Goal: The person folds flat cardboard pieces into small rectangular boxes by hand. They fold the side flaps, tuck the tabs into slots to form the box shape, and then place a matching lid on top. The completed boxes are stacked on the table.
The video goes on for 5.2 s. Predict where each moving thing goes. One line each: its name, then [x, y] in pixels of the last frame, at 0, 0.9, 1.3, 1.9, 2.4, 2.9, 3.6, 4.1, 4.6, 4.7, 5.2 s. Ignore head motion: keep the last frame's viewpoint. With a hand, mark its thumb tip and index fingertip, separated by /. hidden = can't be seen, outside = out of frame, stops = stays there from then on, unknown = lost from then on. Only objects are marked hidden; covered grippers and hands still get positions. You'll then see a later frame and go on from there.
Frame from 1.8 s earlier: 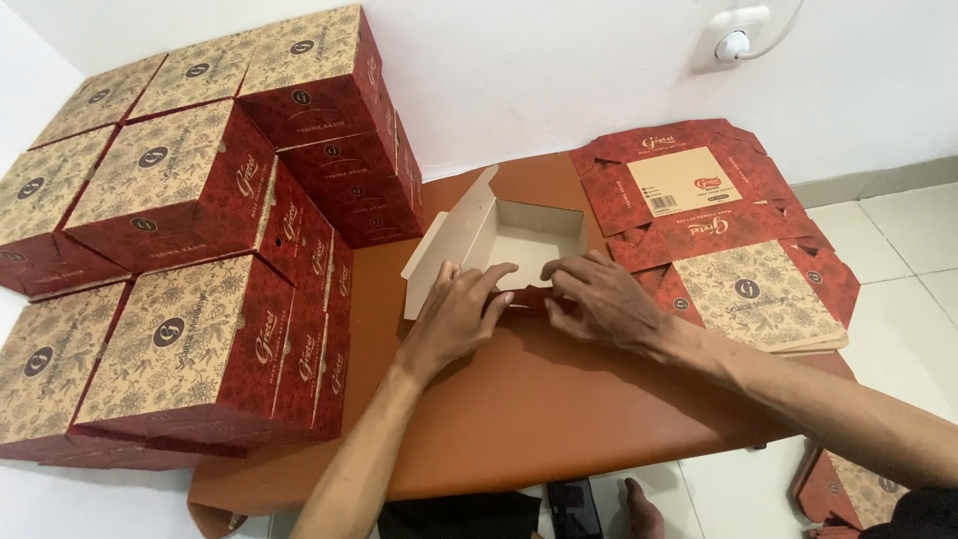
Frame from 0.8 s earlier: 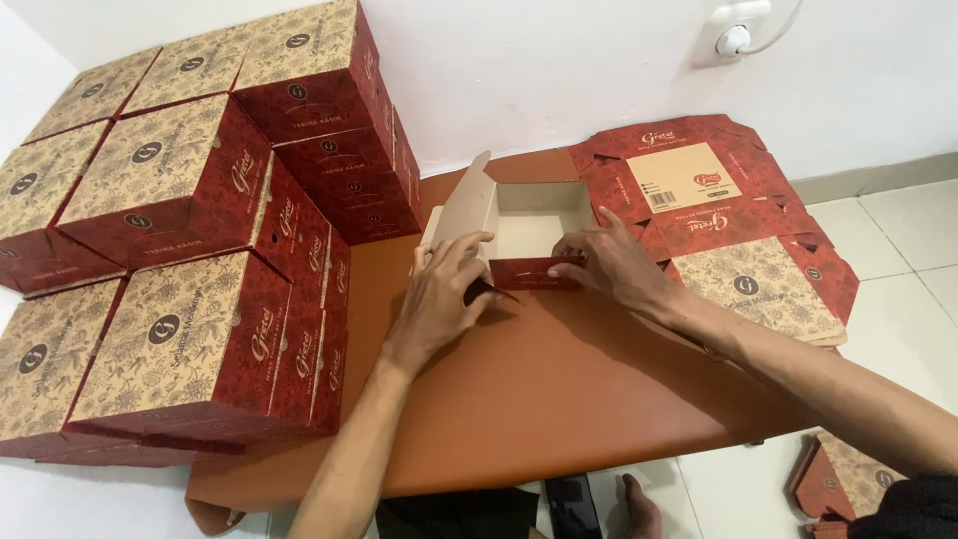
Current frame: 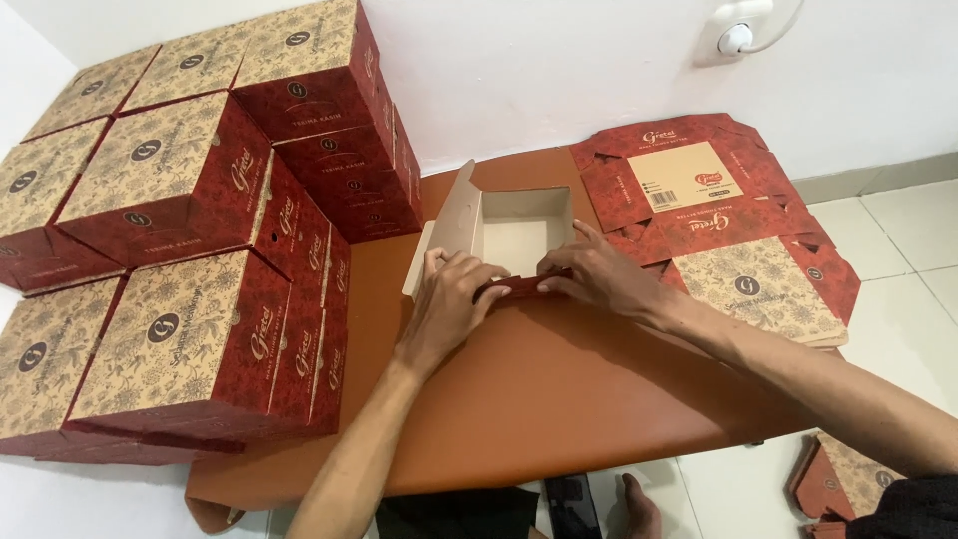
red and tan cardboard box: [512, 243] [512, 266] [531, 279] [529, 267] [513, 269] stops
left hand: [507, 290]/[506, 279] [467, 252]/[464, 244] [442, 254]/[427, 264] [437, 235]/[426, 206] [459, 248]/[449, 204] [473, 280]/[476, 234] [475, 278]/[480, 236] [496, 318]/[505, 235] [503, 308]/[522, 276] [503, 310]/[521, 278] [495, 329]/[523, 281]
right hand: [541, 291]/[542, 279] [548, 268]/[554, 269] [580, 206]/[572, 199] [597, 177]/[597, 162] [573, 237]/[565, 192] [570, 253]/[544, 223] [556, 262]/[536, 220] [560, 314]/[528, 254] [549, 296]/[525, 279] [549, 298]/[523, 280] [548, 315]/[524, 285]

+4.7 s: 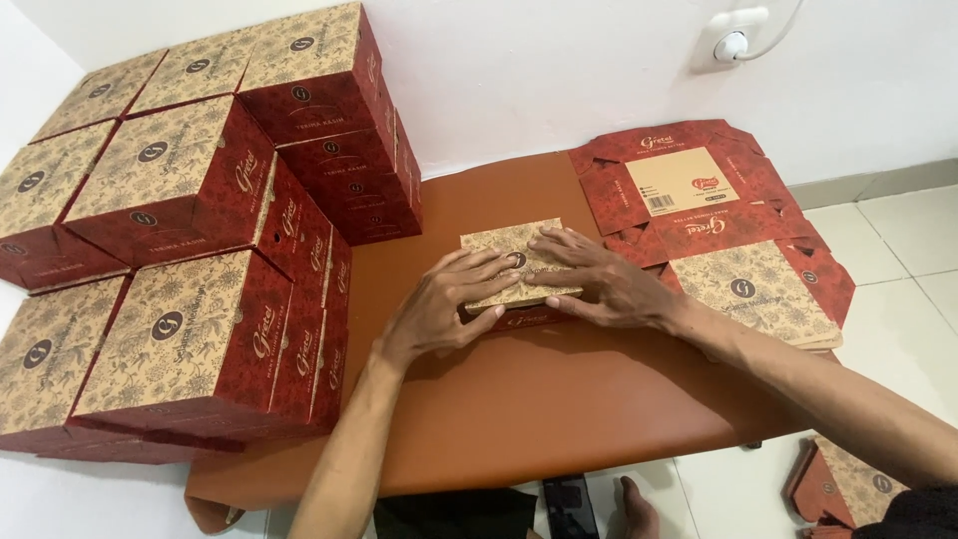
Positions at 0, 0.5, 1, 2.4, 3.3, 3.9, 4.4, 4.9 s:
red and tan cardboard box: [519, 274] [519, 274] [519, 274] [440, 271] [369, 263] stops
flat red and tan box blank: [711, 229] [711, 229] [711, 229] [711, 229] [711, 229] [709, 234] [702, 234] [665, 230]
left hand: [501, 311]/[520, 280] [494, 330]/[522, 283] [497, 331]/[520, 271] [466, 317]/[421, 271] [455, 262]/[443, 215] [485, 283]/[485, 238] [492, 288]/[493, 242] [508, 284]/[497, 229]
right hand: [548, 299]/[522, 282] [546, 316]/[522, 286] [543, 307]/[522, 287] [564, 281]/[545, 253] [637, 286]/[622, 239] [659, 234]/[644, 224] [671, 197]/[685, 202] [707, 157]/[714, 147]

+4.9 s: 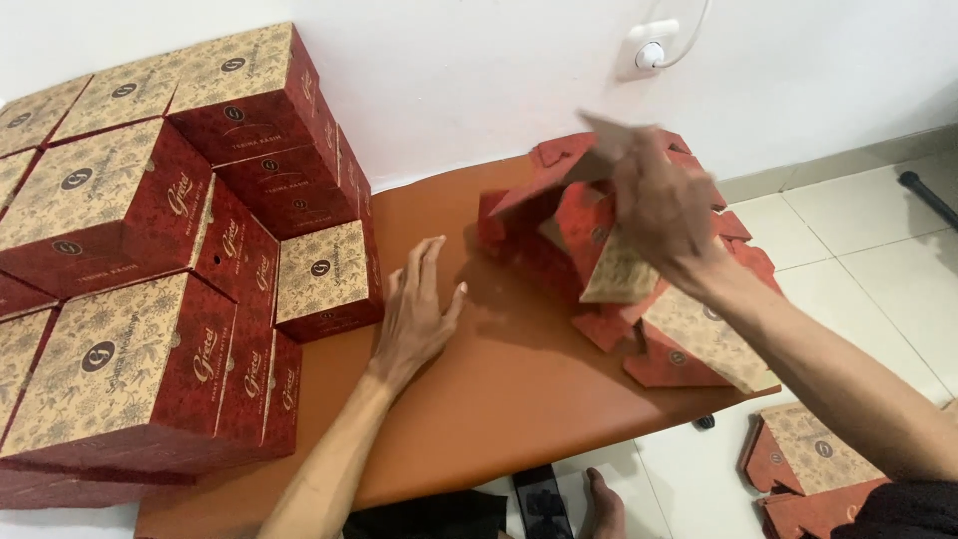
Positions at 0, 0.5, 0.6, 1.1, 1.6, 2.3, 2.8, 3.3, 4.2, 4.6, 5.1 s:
flat red and tan box blank: [599, 225] [552, 276] [538, 272] [497, 280] [496, 285] [470, 292] [481, 299] [485, 299] [477, 288] [477, 279] [478, 261]
stack of flat red and tan box blanks: [674, 262] [674, 262] [674, 262] [651, 244] [649, 232] [658, 230] [657, 237] [663, 237] stops
left hand: [461, 288]/[445, 236] [467, 284]/[466, 253] [457, 279]/[447, 248] [410, 276]/[386, 274] [434, 280]/[395, 269] [396, 271]/[400, 260] [440, 303]/[412, 271] [447, 303]/[423, 278] [422, 274]/[423, 242] [414, 277]/[413, 245] [483, 362]/[453, 300]
right hand: [630, 156]/[635, 146] [527, 270]/[507, 244] [567, 245]/[557, 206] [596, 214]/[617, 189] [624, 181]/[653, 162] [556, 234]/[548, 215] [559, 227]/[554, 206] [563, 229]/[559, 204] [503, 311]/[489, 269] [452, 306]/[450, 234] [487, 272]/[531, 178]

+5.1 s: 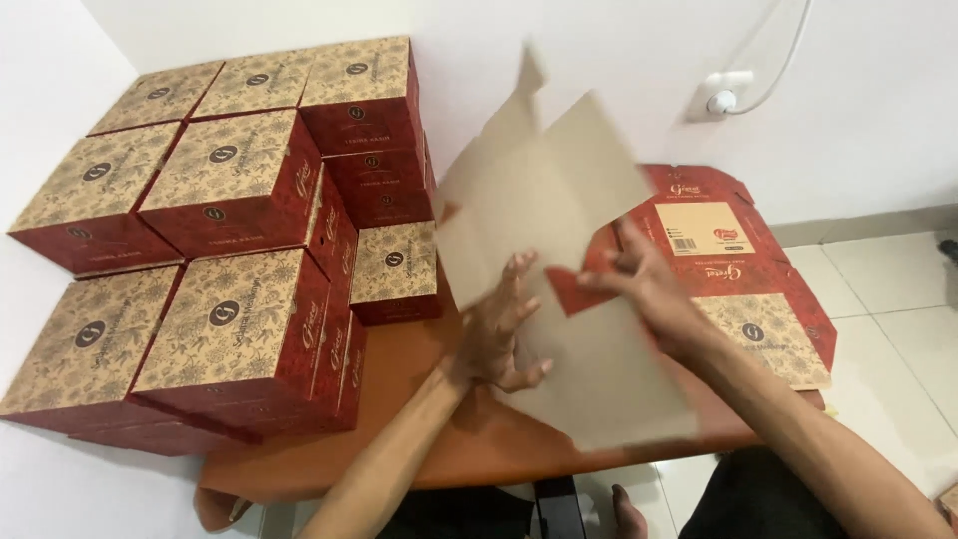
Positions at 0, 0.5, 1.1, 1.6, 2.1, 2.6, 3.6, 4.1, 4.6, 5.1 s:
flat red and tan box blank: [554, 269] [533, 279] [532, 272] [529, 275] [532, 274] [533, 274] [539, 272] stops
left hand: [552, 363]/[542, 302] [538, 338]/[530, 287] [523, 329]/[526, 291] [495, 313]/[486, 292] [496, 299]/[494, 294] [501, 331]/[514, 302] [503, 342]/[506, 306] [521, 362]/[505, 346] [526, 365]/[505, 338] [534, 356]/[506, 320]
right hand: [564, 281]/[606, 199] [588, 282]/[612, 234] [584, 338]/[568, 330] [579, 347]/[569, 320] [581, 366]/[569, 324] [579, 367]/[568, 324] [599, 348]/[575, 302] [578, 379]/[587, 349] [564, 357]/[591, 344] [568, 308]/[579, 291]

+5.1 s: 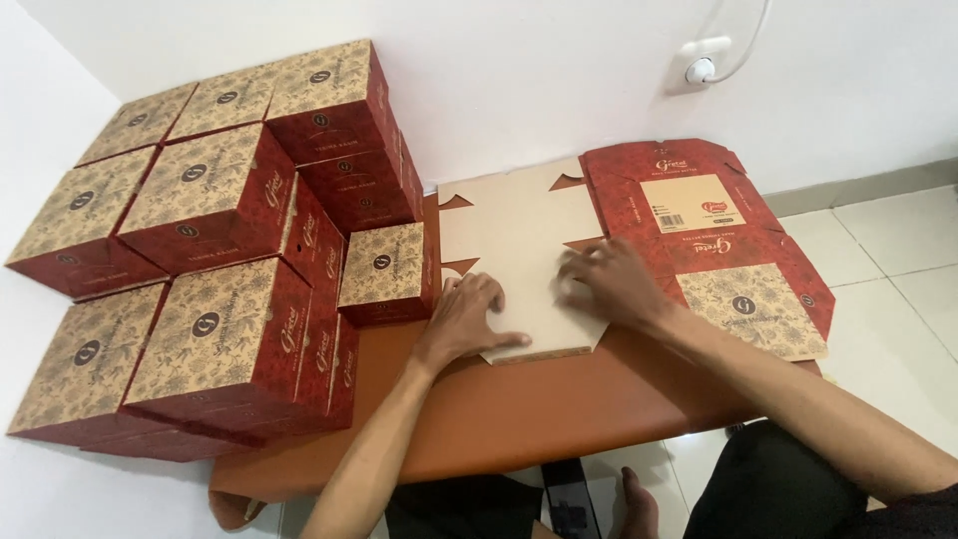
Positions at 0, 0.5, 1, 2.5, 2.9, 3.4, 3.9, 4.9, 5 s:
flat red and tan box blank: [521, 260] [522, 260] [522, 262] [524, 263] [521, 260] [513, 254] [521, 249] [520, 281] [520, 282]
left hand: [524, 350]/[496, 316] [506, 308]/[474, 264] [503, 310]/[488, 257] [496, 298]/[512, 259] [532, 399]/[521, 351] [486, 279]/[481, 280] [474, 269]/[428, 221] [524, 325]/[510, 271] [523, 320]/[509, 278]
right hand: [558, 300]/[568, 281] [577, 280]/[589, 251] [562, 292]/[537, 245] [549, 271]/[555, 257] [571, 273]/[586, 270] [579, 263]/[563, 270] [583, 232]/[589, 240] [561, 288]/[563, 264] [552, 300]/[551, 264]

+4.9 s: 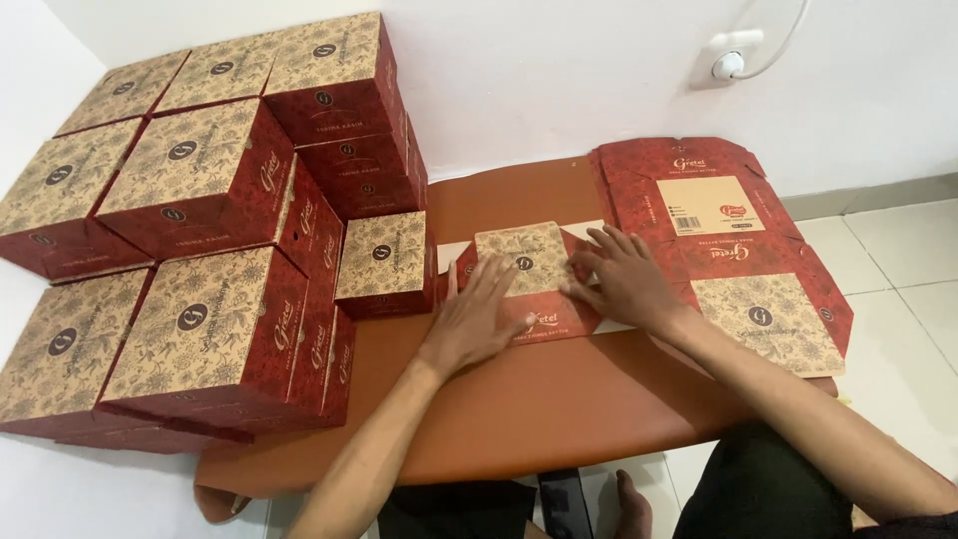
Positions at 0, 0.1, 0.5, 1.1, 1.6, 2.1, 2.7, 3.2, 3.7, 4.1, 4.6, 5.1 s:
flat red and tan box blank: [528, 280] [527, 281] [527, 282] [531, 282] [529, 281] [531, 292] [529, 287] [533, 298] [531, 297] [533, 296] [526, 333] [530, 375]
left hand: [531, 327]/[518, 270] [530, 322]/[516, 276] [538, 312]/[500, 262] [499, 297]/[471, 218] [490, 294]/[477, 241] [493, 295]/[492, 247] [483, 283]/[480, 254] [498, 320]/[516, 294] [525, 333]/[530, 296] [538, 341]/[539, 296] [511, 367]/[525, 344] [501, 396]/[518, 382]
right hand: [570, 289]/[573, 264] [560, 302]/[561, 263] [543, 324]/[553, 265] [578, 293]/[581, 208] [583, 286]/[581, 228] [575, 296]/[579, 245] [576, 279]/[590, 234] [627, 313]/[580, 292] [574, 332]/[561, 301] [581, 286]/[568, 261] [562, 295]/[553, 279] [567, 324]/[555, 309]

